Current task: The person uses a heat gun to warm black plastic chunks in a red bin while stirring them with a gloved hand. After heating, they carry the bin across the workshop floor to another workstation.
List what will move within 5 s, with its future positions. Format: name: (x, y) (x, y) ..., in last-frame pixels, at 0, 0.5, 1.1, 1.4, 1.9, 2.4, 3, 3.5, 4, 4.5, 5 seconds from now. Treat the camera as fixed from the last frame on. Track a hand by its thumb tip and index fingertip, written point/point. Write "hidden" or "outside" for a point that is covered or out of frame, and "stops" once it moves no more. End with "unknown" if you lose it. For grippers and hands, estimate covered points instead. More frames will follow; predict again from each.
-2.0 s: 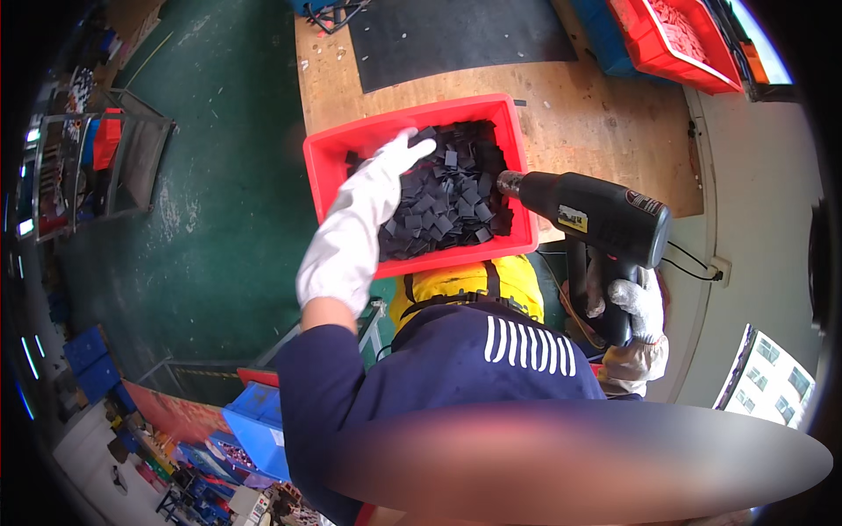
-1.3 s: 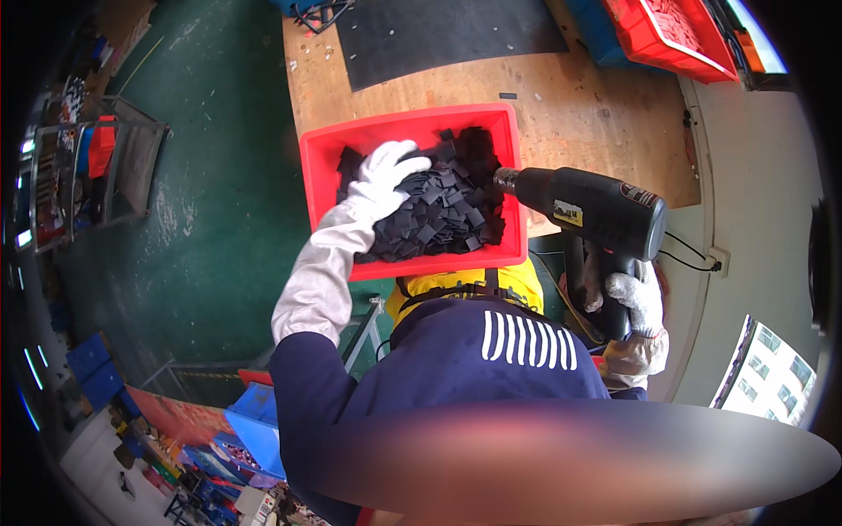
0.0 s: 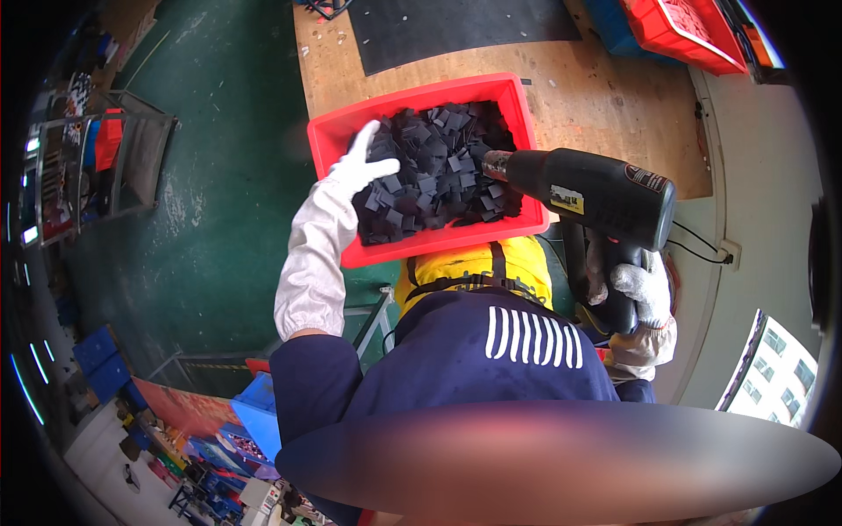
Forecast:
black heat gun: (596, 197) (584, 196) (558, 171) (551, 169) (558, 172) (568, 180) (586, 193) (596, 202) (581, 192) (593, 191) (619, 180)
left hand: (396, 168)/(375, 122) (379, 236)/(423, 201) (416, 219)/(409, 172) (407, 134)/(400, 125) (381, 143)/(384, 137) (373, 146)/(369, 137) (420, 228)/(434, 203) (441, 154)/(448, 128) (374, 162)/(365, 130) (442, 180)/(445, 169) (487, 132)/(484, 109)
right hand: (617, 275)/(598, 223) (606, 280)/(587, 222) (579, 259)/(563, 205) (570, 256)/(555, 201) (583, 255)/(559, 200) (587, 263)/(567, 208) (592, 271)/(589, 234) (600, 279)/(593, 237) (603, 269)/(582, 224) (615, 264)/(594, 218) (634, 251)/(611, 221)

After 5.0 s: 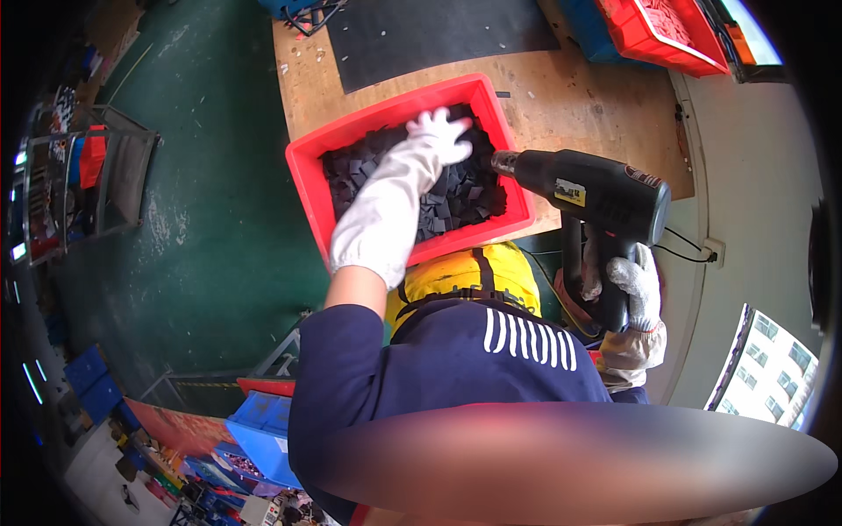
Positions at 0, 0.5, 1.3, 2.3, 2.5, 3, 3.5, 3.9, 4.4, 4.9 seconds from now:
black heat gun: (597, 193) (604, 187) (588, 196) (549, 183) (516, 149) (552, 129) (587, 144) (593, 179) (598, 188) (574, 173)
red plastic bin: (410, 175) (410, 185) (411, 186) (421, 163) (423, 165) (420, 164) (427, 165) (421, 174) (426, 170) (435, 154)
pile of black plastic chunks: (428, 185) (425, 188) (421, 186) (421, 179) (419, 181) (415, 174) (438, 166) (424, 180) (430, 170) (438, 164)
left hand: (465, 147)/(461, 123) (447, 151)/(447, 138) (381, 226)/(383, 182) (410, 191)/(371, 139) (399, 201)/(357, 166) (430, 216)/(430, 186) (418, 181)/(407, 153) (395, 204)/(377, 153) (425, 207)/(444, 196) (432, 186)/(384, 133)
right hand: (615, 262)/(591, 233) (624, 248)/(603, 213) (599, 268)/(598, 231) (591, 245)/(568, 206) (575, 208)/(557, 175) (600, 193)/(580, 164) (620, 203)/(601, 184) (633, 251)/(604, 209) (633, 256)/(606, 218) (621, 242)/(590, 196)

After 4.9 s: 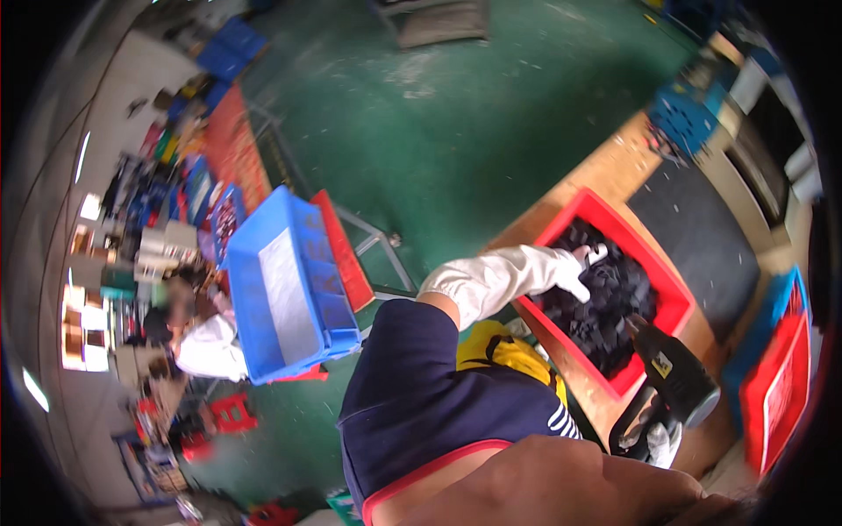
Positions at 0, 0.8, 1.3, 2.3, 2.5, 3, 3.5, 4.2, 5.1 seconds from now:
black heat gun: (672, 372) (672, 348) (681, 383) (670, 408) stops
red plastic bin: (601, 292) (590, 292) (592, 284) (590, 285) (588, 284) (584, 287) (595, 289) (591, 288) (599, 289)
left hand: (585, 302)/(602, 245) (580, 327)/(607, 339) (589, 300)/(596, 278) (624, 277)/(635, 263) (612, 307)/(622, 303) (515, 303)/(561, 305) (583, 298)/(603, 289) (599, 272)/(590, 234) (573, 292)/(608, 258)
right hand: (655, 429)/(661, 397) (662, 394)/(671, 372) (661, 437)/(660, 411) (644, 454)/(648, 431) (642, 457)/(649, 432) stops

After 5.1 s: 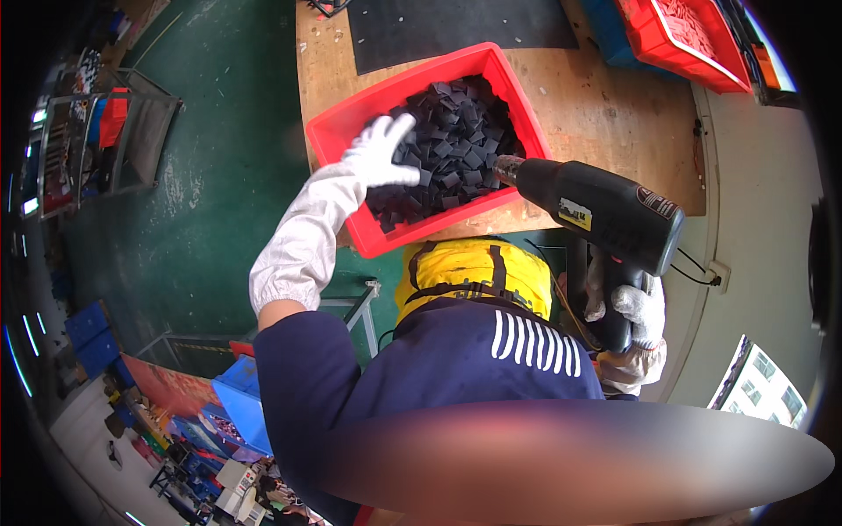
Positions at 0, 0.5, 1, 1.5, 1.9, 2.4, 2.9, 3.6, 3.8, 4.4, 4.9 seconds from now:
black heat gun: (606, 212) (598, 212) (590, 197) (587, 190) (592, 204) (586, 207) (584, 199) (627, 207) (620, 202) (633, 212) (637, 190)
pile of black plastic chunks: (441, 151) (448, 145) (439, 149) (442, 148) (449, 137) (447, 146) (445, 143) (448, 144) (433, 135) (444, 149) (433, 138)
left hand: (412, 179)/(408, 118) (440, 144)/(437, 116) (389, 177)/(382, 152) (415, 199)/(424, 182) (455, 155)/(461, 126) (409, 131)/(390, 109) (423, 178)/(420, 161) (421, 169)/(439, 125) (449, 211)/(504, 191) (448, 140)/(442, 121) (445, 205)/(478, 189)
right hand: (618, 299)/(603, 241) (613, 291)/(596, 237) (599, 289)/(590, 231) (581, 265)/(583, 232) (591, 273)/(587, 241) (595, 287)/(583, 236) (605, 278)/(582, 239) (634, 288)/(619, 243) (629, 283)/(614, 241) (649, 287)/(626, 242) (655, 259)/(631, 218)

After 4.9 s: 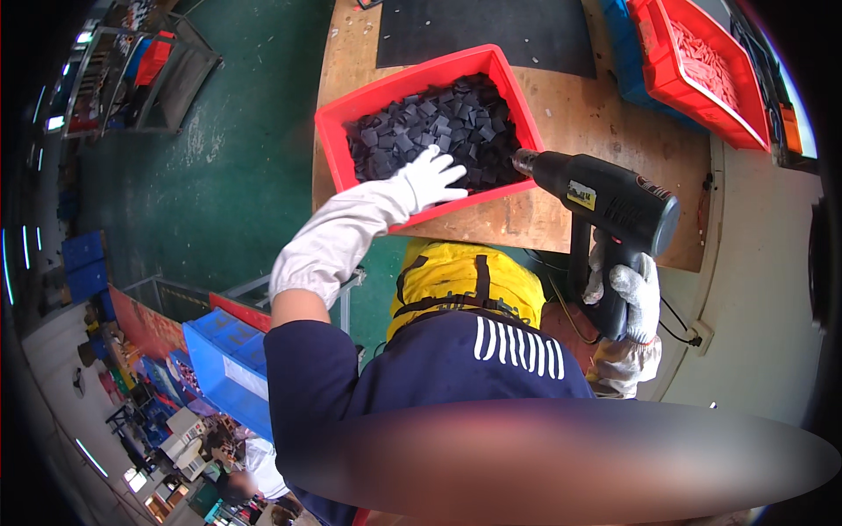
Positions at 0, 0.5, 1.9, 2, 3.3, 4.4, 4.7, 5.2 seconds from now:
black heat gun: (609, 201) (618, 201) (596, 185) (587, 179) (606, 205) (594, 198) (610, 216) (613, 210)
pile of black plastic chunks: (434, 137) (439, 138) (438, 147) (436, 144) (443, 141) (449, 157) (451, 141) (446, 152)
left hand: (433, 202)/(468, 192) (493, 154)/(501, 146) (406, 148)/(416, 116) (397, 148)/(405, 115) (389, 200)/(430, 169) (475, 102)/(473, 82) (448, 187)/(456, 171) (487, 156)/(493, 136)
right hand: (617, 271)/(603, 232) (620, 267)/(605, 237) (600, 260)/(590, 220) (593, 256)/(582, 215) (609, 268)/(592, 240) (595, 268)/(579, 234) (609, 284)/(593, 246) (613, 279)/(597, 239)

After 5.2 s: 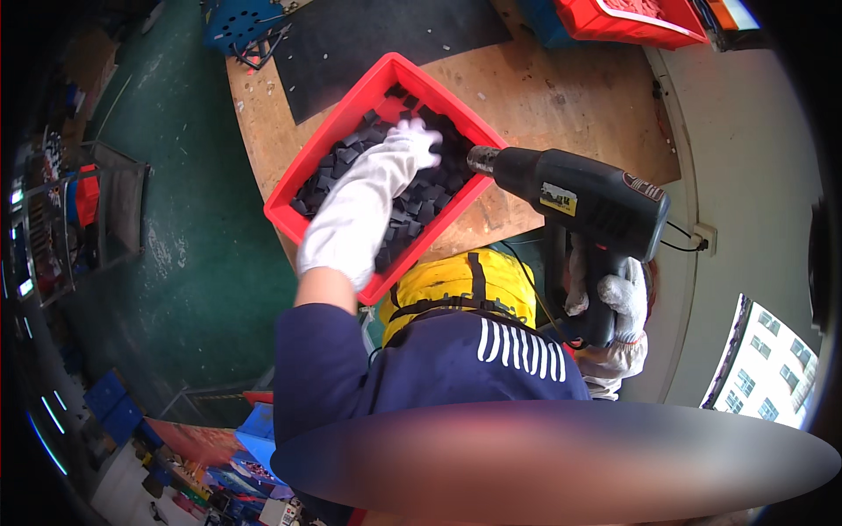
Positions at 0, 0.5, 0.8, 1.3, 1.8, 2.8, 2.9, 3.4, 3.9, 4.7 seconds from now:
black heat gun: (588, 200) (592, 192) (594, 196) (567, 184) (539, 174) (541, 172) (545, 166) (565, 168) (561, 168) (558, 180)
pile of black plastic chunks: (396, 178) (382, 167) (379, 165) (390, 176) (381, 169) (387, 171) (373, 169) (403, 160) (394, 163) (395, 160)
left hand: (437, 164)/(435, 141) (431, 209)/(451, 171) (451, 170)/(463, 150) (361, 192)/(344, 141) (412, 214)/(413, 202) (411, 153)/(387, 129) (441, 172)/(427, 143) (362, 162)/(330, 169) (388, 241)/(393, 192) (391, 227)/(389, 180)
right hand: (611, 279)/(580, 228) (613, 270)/(585, 223) (613, 277)/(588, 232) (589, 258)/(564, 234) (555, 249)/(547, 214) (580, 249)/(553, 204) (585, 247)/(558, 198) (601, 248)/(575, 202) (596, 247)/(571, 200) (588, 258)/(565, 218)

